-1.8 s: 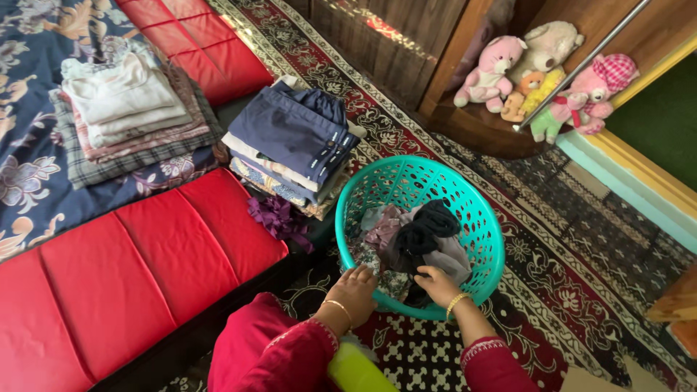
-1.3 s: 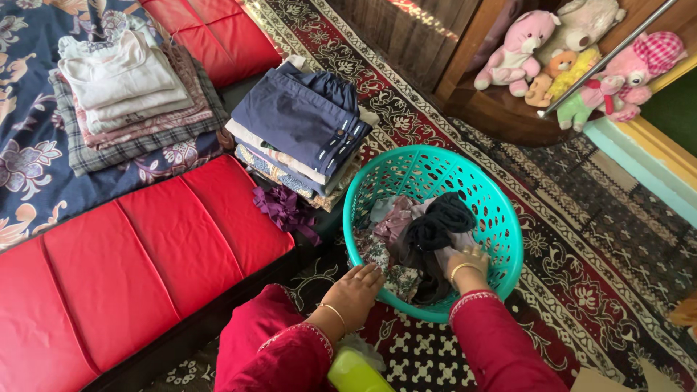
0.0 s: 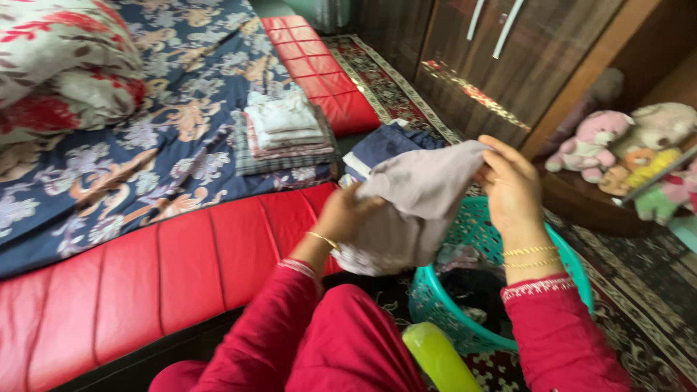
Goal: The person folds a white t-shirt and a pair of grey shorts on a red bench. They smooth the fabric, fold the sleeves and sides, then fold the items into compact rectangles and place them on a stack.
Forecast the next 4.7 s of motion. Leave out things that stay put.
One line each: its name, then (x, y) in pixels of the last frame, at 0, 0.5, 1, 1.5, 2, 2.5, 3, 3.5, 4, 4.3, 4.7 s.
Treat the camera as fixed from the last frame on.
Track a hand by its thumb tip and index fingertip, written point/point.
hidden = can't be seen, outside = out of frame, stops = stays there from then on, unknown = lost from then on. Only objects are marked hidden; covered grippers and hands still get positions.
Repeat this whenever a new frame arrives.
grey shorts with embroidered hem: (412, 201) (231, 160) (183, 250) (212, 249) (212, 245) (209, 238) (211, 238) (208, 244) (216, 243) (182, 251) (178, 266)
left hand: (383, 201)/(377, 188) (166, 152)/(156, 139) (105, 205)/(55, 184) (215, 275)/(202, 266) (167, 273)/(167, 270) (179, 274)/(179, 274) (164, 293)/(167, 280) (130, 285)/(134, 279) (150, 315)/(142, 312) (104, 277)/(101, 275) (79, 256)/(85, 262)
right hand: (487, 150)/(482, 135) (306, 130)/(324, 98) (246, 300)/(237, 271) (320, 234)/(329, 232) (325, 216)/(330, 214) (255, 252)/(245, 254) (267, 235)/(262, 227) (258, 246)/(256, 239) (265, 249)/(266, 243) (259, 228)/(257, 225) (288, 215)/(291, 209)

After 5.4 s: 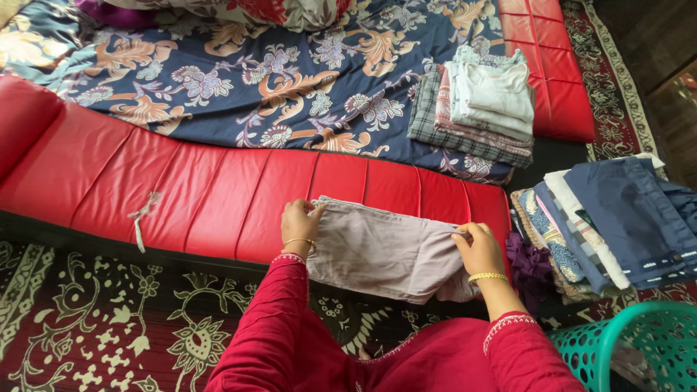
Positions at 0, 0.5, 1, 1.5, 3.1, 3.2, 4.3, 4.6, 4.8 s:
grey shorts with embroidered hem: (383, 253) (384, 252) (389, 252) (394, 252) (448, 172) (478, 200) (474, 112) (401, 173) (371, 215)
left hand: (322, 209)/(310, 210) (320, 214)/(321, 198) (306, 234)/(304, 229) (334, 207)/(334, 199) unknown
right hand: (454, 236)/(460, 232) (451, 241)/(456, 236) (470, 241)/(472, 235) (472, 244)/(476, 238) (549, 302)/(542, 268) (567, 273)/(579, 248) (553, 194)/(569, 194) (475, 237)/(481, 235) (442, 259)/(443, 257)

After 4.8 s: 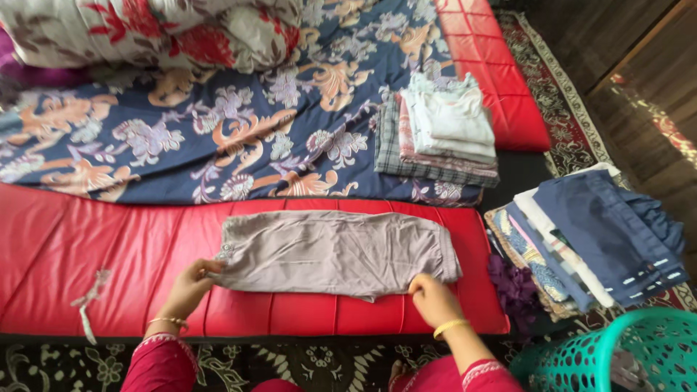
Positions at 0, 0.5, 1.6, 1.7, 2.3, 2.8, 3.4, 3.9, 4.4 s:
left hand: (211, 270)/(219, 259) (227, 245)/(209, 244) (248, 228)/(236, 215) (247, 229)/(239, 218) (244, 223)/(232, 219) (231, 217)/(216, 209) (231, 216)/(224, 216) (236, 215)/(215, 216) (232, 222)/(216, 225)
right hand: (416, 287)/(417, 285) (426, 252)/(446, 249) (437, 249)/(446, 248) (439, 242)/(446, 248) (450, 241)/(461, 230) (453, 231)/(458, 223) (449, 224)/(457, 221) (441, 232)/(456, 227) (439, 223)/(457, 223)

